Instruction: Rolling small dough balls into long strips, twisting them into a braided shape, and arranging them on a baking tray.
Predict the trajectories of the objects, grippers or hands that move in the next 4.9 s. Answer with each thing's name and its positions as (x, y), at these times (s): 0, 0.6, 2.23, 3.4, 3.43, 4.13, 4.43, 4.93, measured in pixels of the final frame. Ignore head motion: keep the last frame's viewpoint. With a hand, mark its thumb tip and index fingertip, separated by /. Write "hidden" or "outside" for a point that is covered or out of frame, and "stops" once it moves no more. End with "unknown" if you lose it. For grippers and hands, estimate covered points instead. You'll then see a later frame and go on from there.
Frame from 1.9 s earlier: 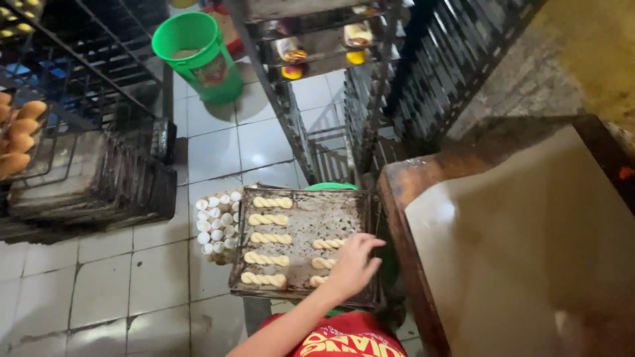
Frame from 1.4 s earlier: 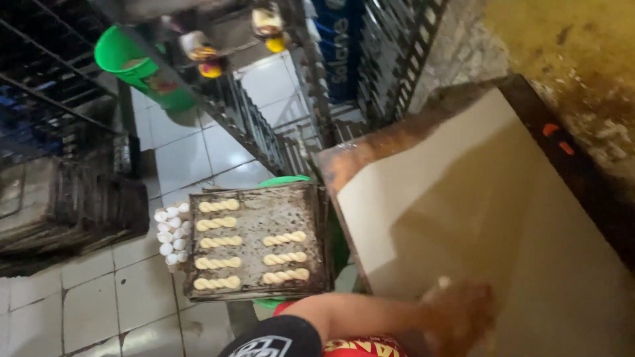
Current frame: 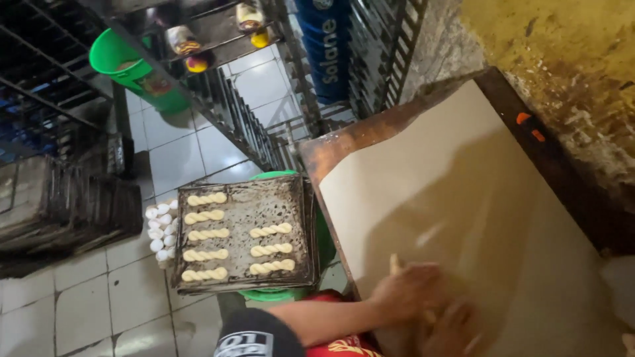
dough piece shaped into a twist: (425, 309) (413, 299) (422, 283) (419, 279) (420, 279) (434, 272) (447, 258) (418, 276)
left hand: (428, 300)/(441, 278) (380, 258)/(393, 238) (406, 299)/(423, 281) (374, 249)/(385, 234) (377, 261)/(391, 248) (398, 235)/(396, 209) (400, 207)/(404, 185) outside/(477, 346)
right hand: (425, 311)/(463, 302) outside/(451, 347) (401, 291)/(429, 274) (423, 353)/(464, 347) (413, 344)/(451, 335) (430, 322)/(493, 315) (507, 311)/(552, 319) outside

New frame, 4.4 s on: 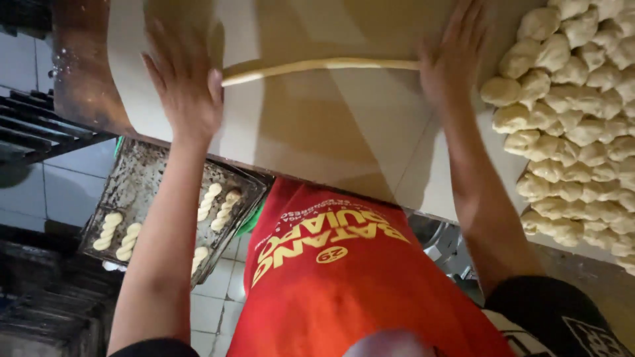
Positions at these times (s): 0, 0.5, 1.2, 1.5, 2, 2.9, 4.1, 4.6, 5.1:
dough piece shaped into a twist: (322, 63) (319, 108) (314, 112) (307, 106) (302, 121) (311, 116) (324, 72) (303, 130) (324, 100)
left hand: (216, 72)/(194, 28) (410, 132)/(413, 113) (423, 108)/(416, 120) (412, 102)/(422, 82) (273, 88)/(244, 56) (207, 98)/(191, 72) (233, 55)/(215, 17) (328, 146)/(333, 112) (216, 86)/(191, 43)
right hand: (419, 47)/(463, 10) (430, 127)/(444, 119) (488, 61)/(496, 56) outside (301, 70)/(313, 32) (375, 79)/(395, 57) unknown

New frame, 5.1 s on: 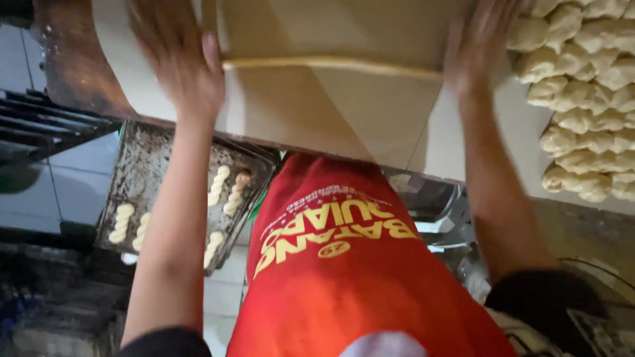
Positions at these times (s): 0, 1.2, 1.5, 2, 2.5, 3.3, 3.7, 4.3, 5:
dough piece shaped into a twist: (330, 61) (404, 154) (356, 127) (277, 105) (261, 11) outside outside outside outside
left hand: (216, 51)/(184, 8) (369, 160)/(371, 140) (332, 139)/(324, 124) (267, 87)/(249, 91) outside outside outside outside outside
right hand: (456, 29)/(489, 5) (540, 111)/(549, 97) (454, 71)/(468, 56) (299, 125)/(297, 83) (319, 29)/outside outside outside outside outside

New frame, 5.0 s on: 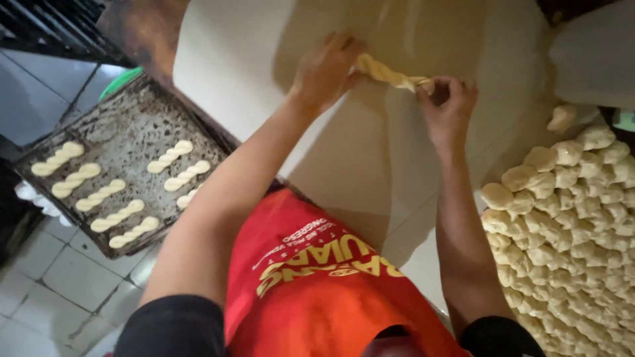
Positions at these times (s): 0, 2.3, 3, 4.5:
dough piece shaped into a twist: (387, 74) (155, 139) stops
dough piece shaped into a twist: hidden (480, 268) (404, 89) (352, 203)
left hand: (362, 75)/(362, 50) (177, 164)/(189, 145) (238, 192)/(222, 165) (335, 188)/(339, 158)
right hand: (425, 90)/(438, 81) (489, 252)/(480, 258) (386, 73)/(436, 52) (342, 222)/(377, 196)

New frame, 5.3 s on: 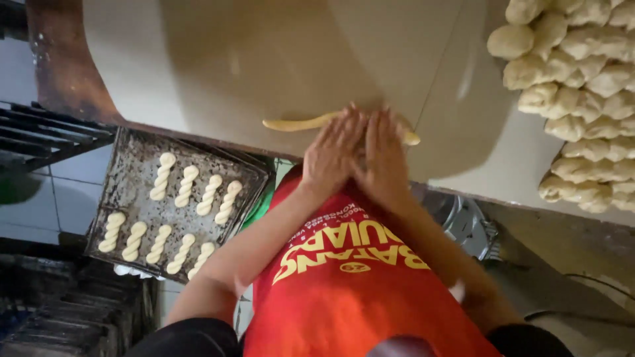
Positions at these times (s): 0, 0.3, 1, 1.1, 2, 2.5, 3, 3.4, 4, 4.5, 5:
dough piece shaped into a twist: (337, 119) (365, 44) (327, 112) (328, 123) (325, 84) (317, 106) (327, 48) (326, 72) (316, 107) (321, 101) (313, 116)
left hand: (364, 150)/(366, 117) outside (237, 100)/(219, 66) (237, 112)/(220, 81) (250, 58)/(223, 23) (284, 133)/(285, 110) (297, 15)/outside (243, 51)/(211, 5) (348, 162)/(350, 132) (279, 112)/(252, 76) (220, 120)/(188, 83)
right hand: (344, 163)/(371, 115) outside (387, 133)/(412, 99) (375, 174)/(402, 135) (373, 88)/(428, 39) (371, 166)/(386, 132) (393, 15)/outside (406, 55)/(438, 5) (343, 171)/(356, 126) (354, 147)/(411, 100) (393, 180)/(414, 146)

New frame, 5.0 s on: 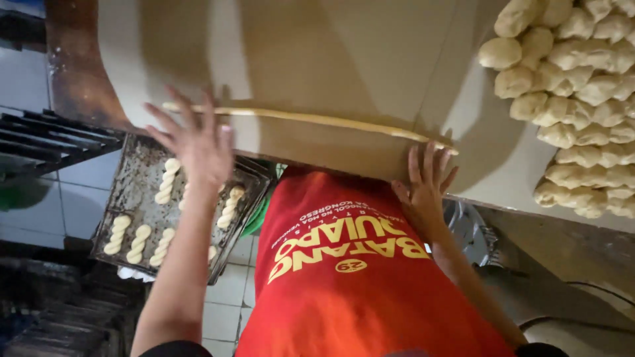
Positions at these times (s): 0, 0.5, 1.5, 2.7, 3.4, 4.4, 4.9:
dough piece shaped into a twist: (316, 118) (315, 139) (319, 129) (296, 115) (281, 45) outside outside
left hand: (228, 122)/(200, 87) (275, 130)/(265, 100) (314, 145)/(295, 94) (262, 110)/(247, 112) outside outside outside
right hand: (392, 181)/(413, 148) (374, 148)/(396, 111) (433, 173)/(489, 151) (374, 80)/(374, 76) outside outside outside

